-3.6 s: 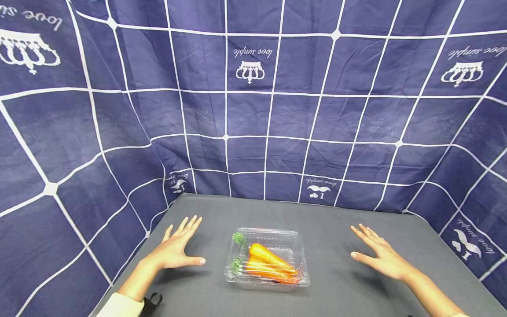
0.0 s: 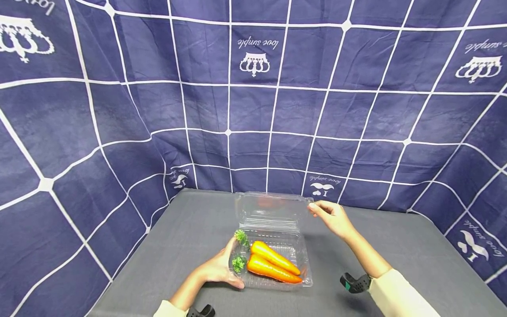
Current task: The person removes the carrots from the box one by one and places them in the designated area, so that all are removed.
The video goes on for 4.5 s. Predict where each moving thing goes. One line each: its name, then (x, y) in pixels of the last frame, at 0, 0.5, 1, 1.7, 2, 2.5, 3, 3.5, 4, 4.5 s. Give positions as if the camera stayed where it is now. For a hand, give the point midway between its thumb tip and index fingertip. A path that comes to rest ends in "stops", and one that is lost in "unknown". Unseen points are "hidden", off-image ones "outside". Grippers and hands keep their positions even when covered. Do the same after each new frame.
right hand: (309, 211) (301, 204) (299, 207) (297, 216) (296, 218) (296, 219) (287, 219) (266, 238) (260, 248) (259, 254)

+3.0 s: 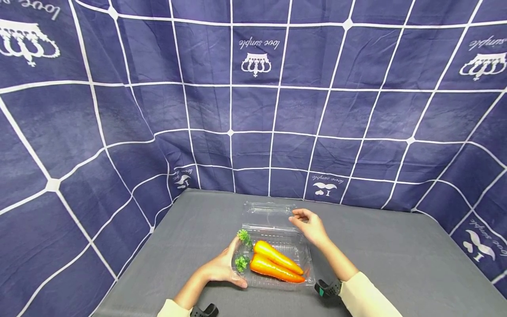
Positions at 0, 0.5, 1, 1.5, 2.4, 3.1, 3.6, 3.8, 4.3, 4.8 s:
yellow-orange carrot with green top: (274, 254) (274, 254) (274, 254) (274, 255) (274, 250) (284, 239) (306, 238) (315, 239) (328, 247) (329, 256)
right hand: (290, 219) (268, 237) (263, 247) (261, 253) (263, 246) (277, 228) (302, 225) (313, 226) (327, 235) (327, 244)

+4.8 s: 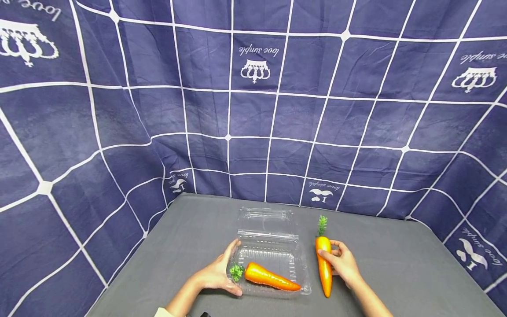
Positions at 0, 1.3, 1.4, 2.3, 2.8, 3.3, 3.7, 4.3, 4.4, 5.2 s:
right hand: (323, 251) (322, 255) (322, 255) (313, 234) (284, 238) (262, 255) (255, 266) (252, 278) stops

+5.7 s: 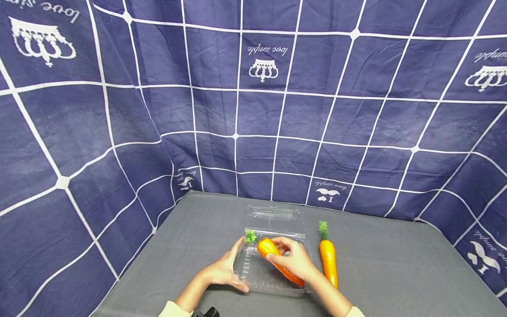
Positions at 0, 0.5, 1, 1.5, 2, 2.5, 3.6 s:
deep orange carrot with green top: (277, 260) (290, 249) (311, 250) (333, 252) (353, 257) (367, 261) (375, 266)
right hand: (266, 253) (282, 237) (304, 235) (329, 238) (351, 243) (366, 249) (375, 255)

